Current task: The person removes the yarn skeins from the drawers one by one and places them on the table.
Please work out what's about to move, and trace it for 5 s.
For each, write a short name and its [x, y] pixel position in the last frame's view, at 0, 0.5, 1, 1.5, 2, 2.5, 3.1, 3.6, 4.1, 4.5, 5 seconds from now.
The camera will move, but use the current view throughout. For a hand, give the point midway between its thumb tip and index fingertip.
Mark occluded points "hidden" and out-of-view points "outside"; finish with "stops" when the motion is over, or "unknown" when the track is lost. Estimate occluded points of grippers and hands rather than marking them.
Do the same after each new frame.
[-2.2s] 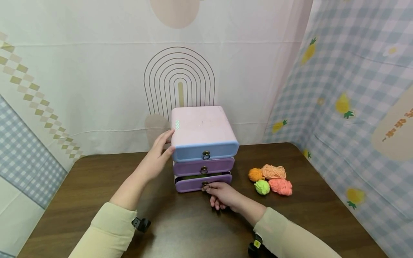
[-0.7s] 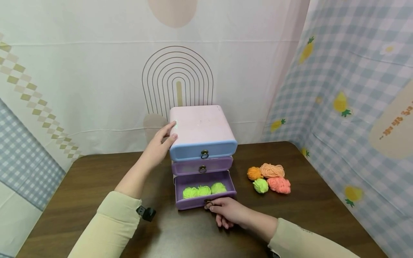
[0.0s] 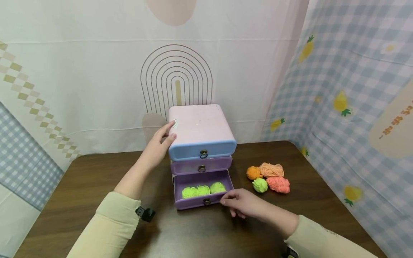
round neon green yarn ball: [217, 188] [217, 188] [217, 188] [217, 187] [217, 188] [218, 187] [221, 181] [239, 182] [261, 190] [273, 197] [284, 191]
right hand: [222, 202] [224, 186] [220, 184] [219, 186] [220, 187] [220, 187] [222, 180] [240, 182] [261, 189] [273, 194] [284, 189]

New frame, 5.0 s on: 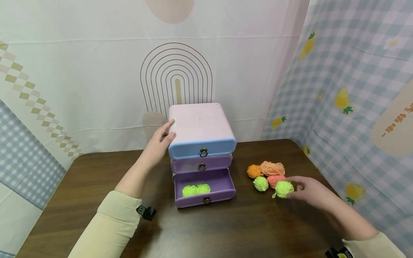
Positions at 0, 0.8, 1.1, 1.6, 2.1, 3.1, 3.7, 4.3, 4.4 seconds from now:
round neon green yarn ball: [284, 189] [272, 196] [271, 197] [268, 198] [269, 198] [266, 201] [264, 203] [267, 202] [268, 201]
right hand: [284, 187] [273, 196] [271, 197] [268, 196] [271, 193] [269, 199] stops

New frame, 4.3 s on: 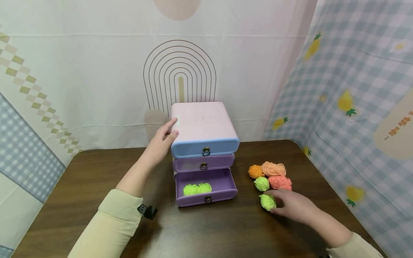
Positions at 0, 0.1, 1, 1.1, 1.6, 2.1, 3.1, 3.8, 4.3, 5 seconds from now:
oblong neon green yarn skein: [197, 189] [197, 189] [197, 189] [197, 189] [197, 189] [197, 189] [196, 189] [198, 188] [198, 186] [219, 177]
right hand: [268, 203] [269, 203] [270, 197] [270, 195] [257, 185] [220, 178] [200, 188] [203, 189] [202, 187] [223, 177]

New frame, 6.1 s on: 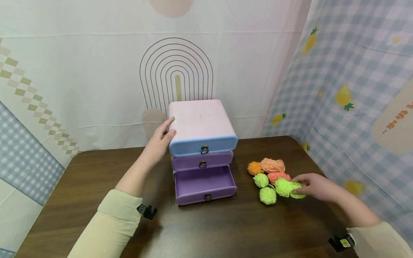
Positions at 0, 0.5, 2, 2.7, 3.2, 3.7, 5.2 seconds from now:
right hand: [291, 187] [289, 190] [268, 190] [235, 199] [218, 204] [214, 204] [207, 203]

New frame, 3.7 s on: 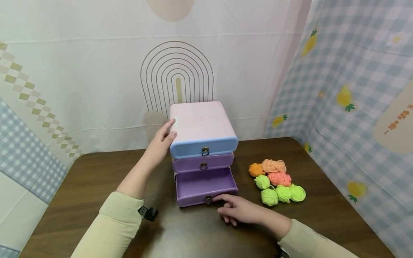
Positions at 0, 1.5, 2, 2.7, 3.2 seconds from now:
purple drawer with ring pull: [206, 193] [206, 194] [206, 192] [203, 180] [202, 175]
right hand: [216, 206] [208, 205] [208, 203] [205, 188] [203, 182]

